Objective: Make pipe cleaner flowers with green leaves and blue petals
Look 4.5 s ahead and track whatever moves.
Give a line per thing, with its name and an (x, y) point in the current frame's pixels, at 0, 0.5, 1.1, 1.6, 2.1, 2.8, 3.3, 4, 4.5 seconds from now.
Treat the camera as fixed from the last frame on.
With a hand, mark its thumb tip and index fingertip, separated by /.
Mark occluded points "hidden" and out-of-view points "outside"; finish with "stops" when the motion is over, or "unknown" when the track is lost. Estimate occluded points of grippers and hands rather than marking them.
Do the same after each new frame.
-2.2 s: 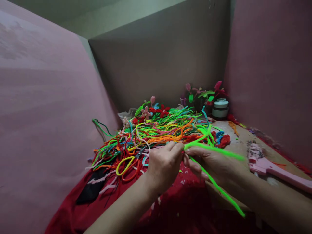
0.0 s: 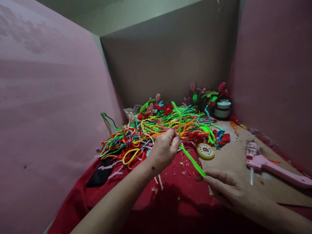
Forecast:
neon green pipe cleaner bunch: (181, 146) (189, 152) (194, 135) (196, 133) (188, 140) (191, 139) (184, 142) (171, 137) (178, 142)
left hand: (179, 137)/(177, 145) (184, 143)/(182, 148) (163, 123)/(160, 124) (174, 127)/(172, 128) (190, 128)/(187, 134) (180, 127)/(181, 130) (181, 131)/(180, 139) (174, 130)/(168, 138) (180, 135)/(176, 144)
right hand: (203, 178)/(198, 185) (189, 154)/(197, 163) (193, 135)/(194, 140) (195, 132)/(196, 138) (189, 141)/(193, 151) (189, 138)/(192, 145) (187, 148)/(182, 153) (184, 158)/(188, 167) (178, 141)/(178, 145)

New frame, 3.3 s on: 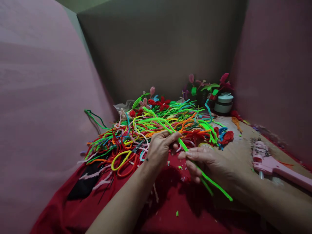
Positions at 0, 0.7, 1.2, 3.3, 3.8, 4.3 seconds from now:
neon green pipe cleaner bunch: (183, 146) (168, 139) (176, 146) (181, 147) (189, 155) (191, 154)
left hand: (180, 133)/(178, 142) (171, 131)/(163, 140) (179, 138)/(174, 148) (178, 148)/(180, 155) (184, 153)/(189, 153) (184, 154)/(188, 155)
right hand: (187, 154)/(181, 160) (184, 168)/(188, 178) (176, 146)/(176, 150) (187, 152)/(187, 158) (192, 156)/(197, 154) (191, 152)/(199, 156)

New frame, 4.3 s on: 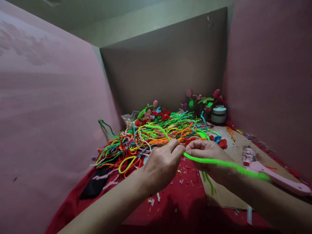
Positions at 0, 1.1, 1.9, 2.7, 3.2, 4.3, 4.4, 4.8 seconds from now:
neon green pipe cleaner bunch: (185, 154) (186, 149) (185, 149) (186, 147) (185, 150) (175, 144) (175, 144) (178, 151)
left hand: (179, 154)/(183, 156) (172, 155)/(172, 159) (183, 152)/(187, 147) (187, 149)/(185, 151) (186, 151)/(182, 158) (175, 143)/(169, 146) (175, 143)/(168, 145) (181, 148)/(173, 153)
right hand: (184, 151)/(191, 155) (188, 149)/(188, 154) (184, 149)/(191, 153) (185, 150)/(188, 154) (185, 152)/(189, 158) (187, 163)/(197, 173) (188, 164)/(197, 172) (177, 154)/(182, 162)

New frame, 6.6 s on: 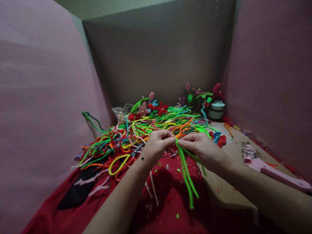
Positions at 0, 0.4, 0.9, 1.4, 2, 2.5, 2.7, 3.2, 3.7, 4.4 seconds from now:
neon green pipe cleaner bunch: (182, 157) (190, 158) (187, 159) (190, 161) (187, 153) (188, 155) (188, 155) (189, 152) stops
left hand: (177, 140)/(175, 143) (178, 141)/(179, 144) (178, 140)/(177, 142) (177, 140)/(177, 146) (178, 137)/(175, 141) (180, 137)/(177, 145) (181, 137)/(174, 147) (190, 144)/(184, 153) stops
right hand: (177, 142)/(178, 152) (180, 144)/(183, 152) (176, 146)/(176, 153) (178, 155)/(179, 160) (185, 157)/(186, 162) (185, 159)/(188, 165) (186, 160)/(188, 165) (186, 156)/(191, 168) (189, 150)/(189, 157) (186, 154)/(186, 162)

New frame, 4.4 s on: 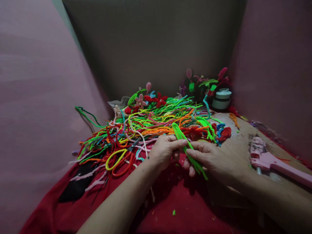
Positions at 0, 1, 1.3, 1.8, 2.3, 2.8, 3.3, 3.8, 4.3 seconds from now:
left hand: (189, 141)/(183, 149) (189, 140)/(188, 148) (190, 141)/(186, 148) (187, 138)/(183, 148) (188, 139)/(183, 150) (190, 140)/(188, 145) (184, 137)/(180, 143) (172, 128)/(170, 133) (168, 128)/(166, 131)
right hand: (184, 150)/(184, 159) (187, 155)/(190, 154) (186, 157)/(190, 156) (186, 158)/(187, 165) (185, 152)/(184, 158) (185, 154)/(182, 158) (183, 156)/(187, 167) (185, 155)/(191, 163) (186, 151)/(194, 160)

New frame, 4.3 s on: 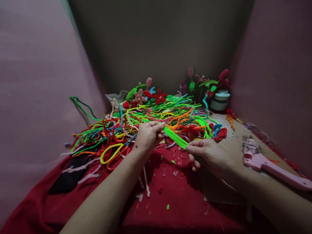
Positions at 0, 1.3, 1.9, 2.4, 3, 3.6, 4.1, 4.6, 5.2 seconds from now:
neon green pipe cleaner bunch: (181, 143) (178, 146) (177, 140) (178, 142) (183, 142) (176, 146) (179, 149) (183, 131) (181, 143)
left hand: (167, 124)/(164, 127) (183, 149)/(185, 153) (184, 140)/(182, 149) (185, 142)/(184, 152) (190, 144)/(193, 152) (185, 148)/(184, 152) (184, 154)/(186, 159) (186, 134)/(184, 141) (180, 130)/(177, 136)
right hand: (183, 148)/(191, 157) (188, 151)/(194, 157) (192, 142)/(189, 141) (192, 143)/(190, 147) (195, 137)/(200, 139) (193, 141)/(192, 146) (193, 159)/(197, 163) (189, 143)/(193, 151) (186, 153)/(192, 158)

